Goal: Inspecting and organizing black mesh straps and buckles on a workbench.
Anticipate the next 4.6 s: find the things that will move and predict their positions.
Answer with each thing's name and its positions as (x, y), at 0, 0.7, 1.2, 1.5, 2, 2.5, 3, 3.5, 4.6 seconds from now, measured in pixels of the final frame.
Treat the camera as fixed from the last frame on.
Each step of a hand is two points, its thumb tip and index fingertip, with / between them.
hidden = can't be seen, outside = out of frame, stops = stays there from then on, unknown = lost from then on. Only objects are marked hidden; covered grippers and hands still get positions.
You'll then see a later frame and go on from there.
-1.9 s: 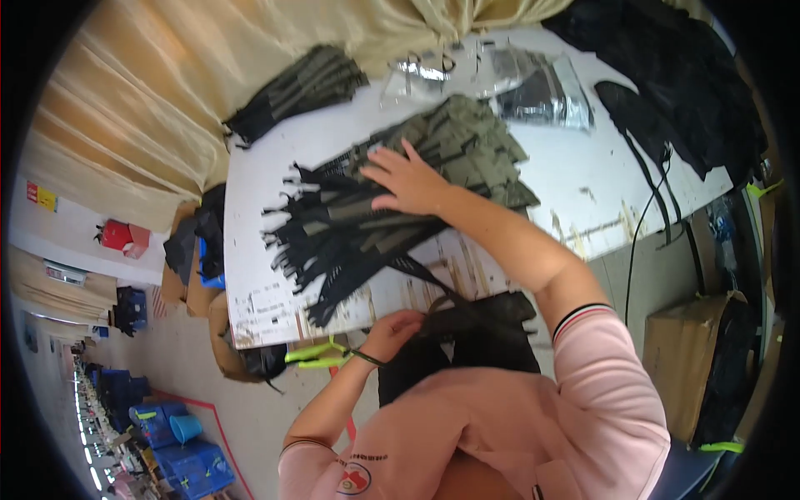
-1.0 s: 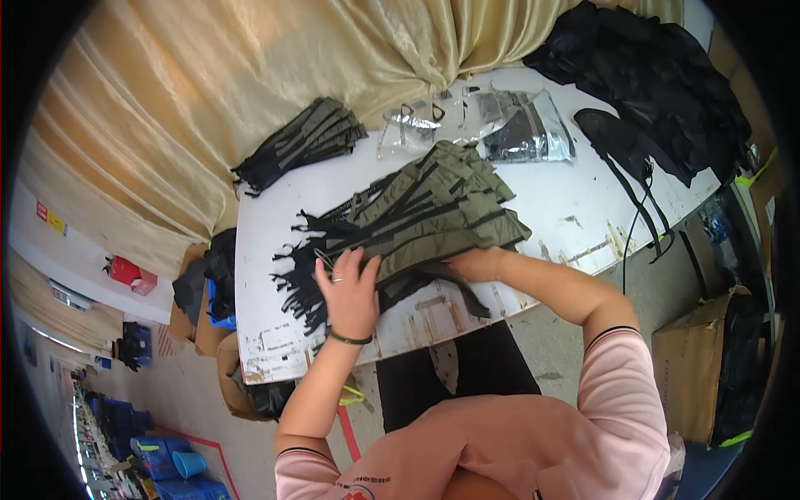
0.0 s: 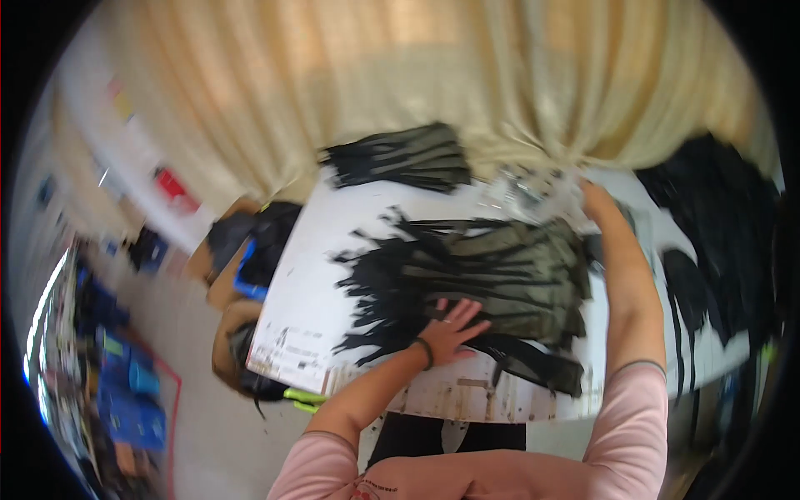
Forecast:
clear printed plastic bag: (535, 196) (482, 163) (293, 338) (307, 337) (286, 332) (255, 290) (274, 287) (219, 247) (210, 463)
small bunch of black buckles: hidden hidden hidden hidden (299, 332) (304, 322) (322, 330) hidden (302, 352)
left hand: (471, 355)/(486, 323) (484, 344)/(487, 322) (235, 332)/(260, 325) (203, 326)/(242, 322) (235, 308)/(237, 313) (211, 276)/(203, 266) (232, 290)/(232, 272) (153, 300)/(140, 282) (232, 489)/(235, 483)
right hand: (588, 199)/(581, 186) (495, 113)/(493, 108) (346, 372)/(332, 366) (362, 403)/(350, 395) (349, 380)/(335, 365) (342, 368)/(326, 347) (339, 372)/(333, 356) (336, 370)/(331, 357) (392, 389)/(384, 384)

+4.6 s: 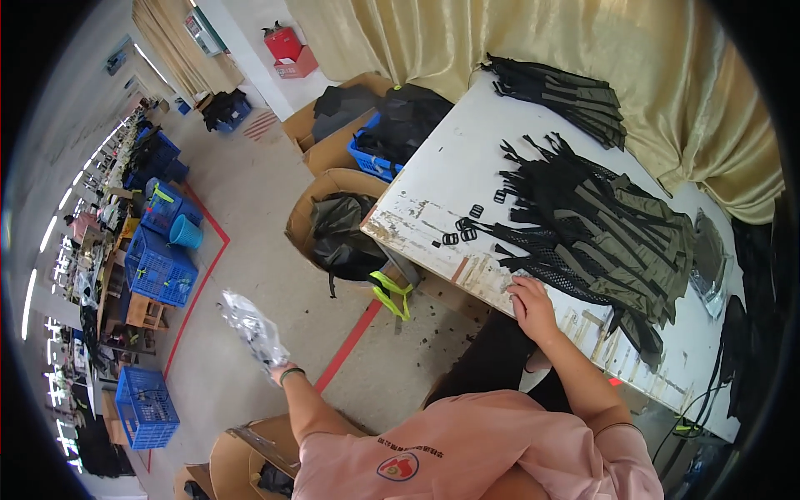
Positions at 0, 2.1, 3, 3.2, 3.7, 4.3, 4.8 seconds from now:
clear printed plastic bag: (254, 331) (303, 281) stops
plastic bag full of black buckles: (709, 260) (673, 211) (428, 156) (422, 157) (390, 195) (406, 197) (443, 192)
left hand: (260, 365)/(264, 359) (486, 278)/(498, 270) (453, 244)/(463, 229) (374, 225)/(393, 212) (342, 166)/(340, 175) (439, 226)/(421, 188) (470, 230)/(475, 198)

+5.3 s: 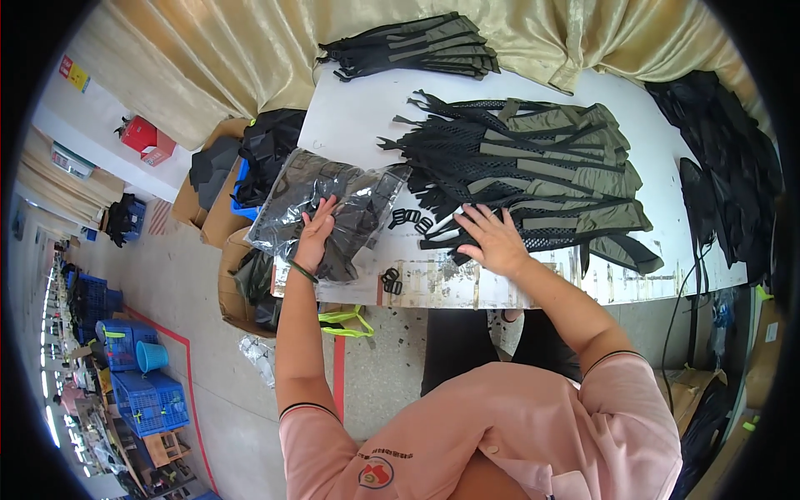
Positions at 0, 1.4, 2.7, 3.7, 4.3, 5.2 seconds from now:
left hand: (333, 218)/(341, 205) (348, 233)/(344, 234) (352, 228)/(348, 232) (343, 225)/(338, 205) (354, 227)/(349, 203) (390, 233)/(372, 202)
right hand: (463, 251)/(462, 217) (350, 237)/(367, 251) (364, 233)/(374, 231) (366, 232)/(371, 209) (370, 218)/(370, 216) (378, 200)/(375, 187)

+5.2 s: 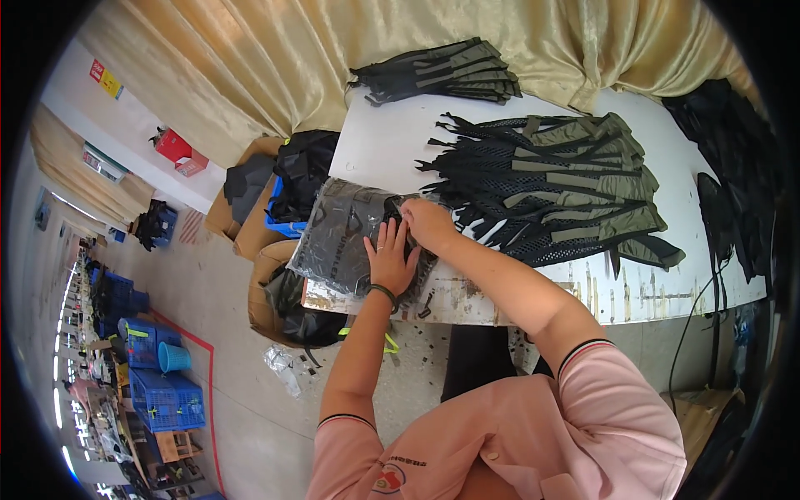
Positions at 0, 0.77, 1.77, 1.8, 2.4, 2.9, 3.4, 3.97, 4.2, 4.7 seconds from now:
plastic bag full of black buckles: (359, 237) (360, 237) (364, 239) (364, 239) (366, 241) (377, 244) stops
small bunch of black buckles: (451, 243) (451, 243) (451, 243) (451, 243) (451, 243) (451, 243) (453, 253) (451, 247) (467, 218) (395, 206)
black plastic buckle: (425, 307) (425, 307) (425, 307) (425, 307) (425, 307) (425, 307) (432, 292) (444, 289) (449, 289) (471, 283)
left hand: (418, 252)/(401, 221) (424, 240)/(403, 207) (416, 235)/(404, 210) (417, 235)/(404, 210) (417, 233)/(405, 210) (382, 280)/(380, 278) (449, 319)/(430, 297) (457, 300)/(447, 281) (459, 298)/(454, 285) (452, 300)/(462, 289)
right hand: (407, 219)/(405, 207) (442, 239)/(442, 239) (416, 285)/(399, 274) (418, 285)/(404, 276) (458, 290)/(451, 292) (482, 260)/(477, 249) (451, 265)/(450, 244) (452, 253)/(457, 245) (461, 213)/(459, 217) (389, 236)/(398, 224)

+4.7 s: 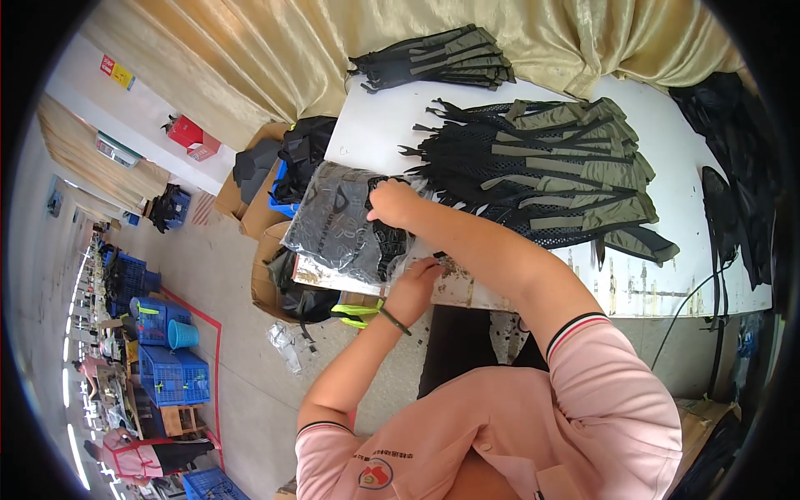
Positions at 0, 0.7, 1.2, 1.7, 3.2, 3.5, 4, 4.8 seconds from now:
olive and black mesh strap: (565, 221) (565, 221) (565, 221) (565, 221) (565, 221) (565, 221) (562, 233) (552, 291)
left hand: (426, 279)/(437, 269) (423, 268)/(405, 259) (420, 266)/(401, 258) (393, 251)/(386, 242) (421, 240)/(395, 208) (441, 243)/(426, 212) (462, 247)/(463, 235) (451, 292)/(450, 292)
right hand: (370, 216)/(381, 205) (444, 230)/(444, 225) (435, 243)/(446, 229) (404, 205)/(398, 216) (523, 242)/(521, 225) (592, 240)/(591, 223) (601, 247)/(598, 239) (553, 293)/(558, 284)

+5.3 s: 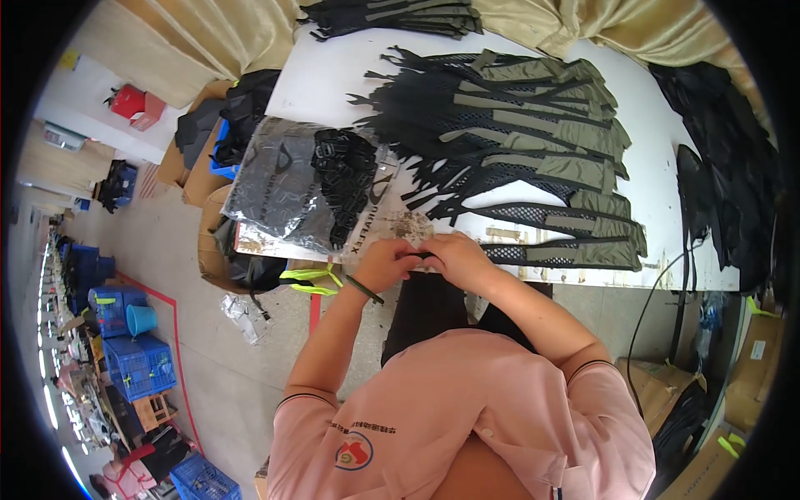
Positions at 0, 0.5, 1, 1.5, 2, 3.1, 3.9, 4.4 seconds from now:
olive and black mesh strap: (538, 255) (539, 258) (555, 291) (551, 294) (550, 274) (573, 270) (571, 271) (577, 273)
black plastic buckle: hidden hidden hidden hidden (420, 217) (435, 225) (434, 225) (439, 232)
left hand: (414, 260)/(411, 260) (346, 209)/(329, 195) (352, 206)/(339, 196) (351, 196)/(342, 192) (418, 227)/(412, 225) (423, 237)/(421, 234) stops
right hand: (432, 261)/(431, 251) (424, 246)/(419, 238) (437, 232)/(434, 231) (436, 226)/(436, 227) (440, 229)/(434, 231) (451, 229)/(443, 230) (445, 231)/(440, 234) (451, 238)/(446, 234)

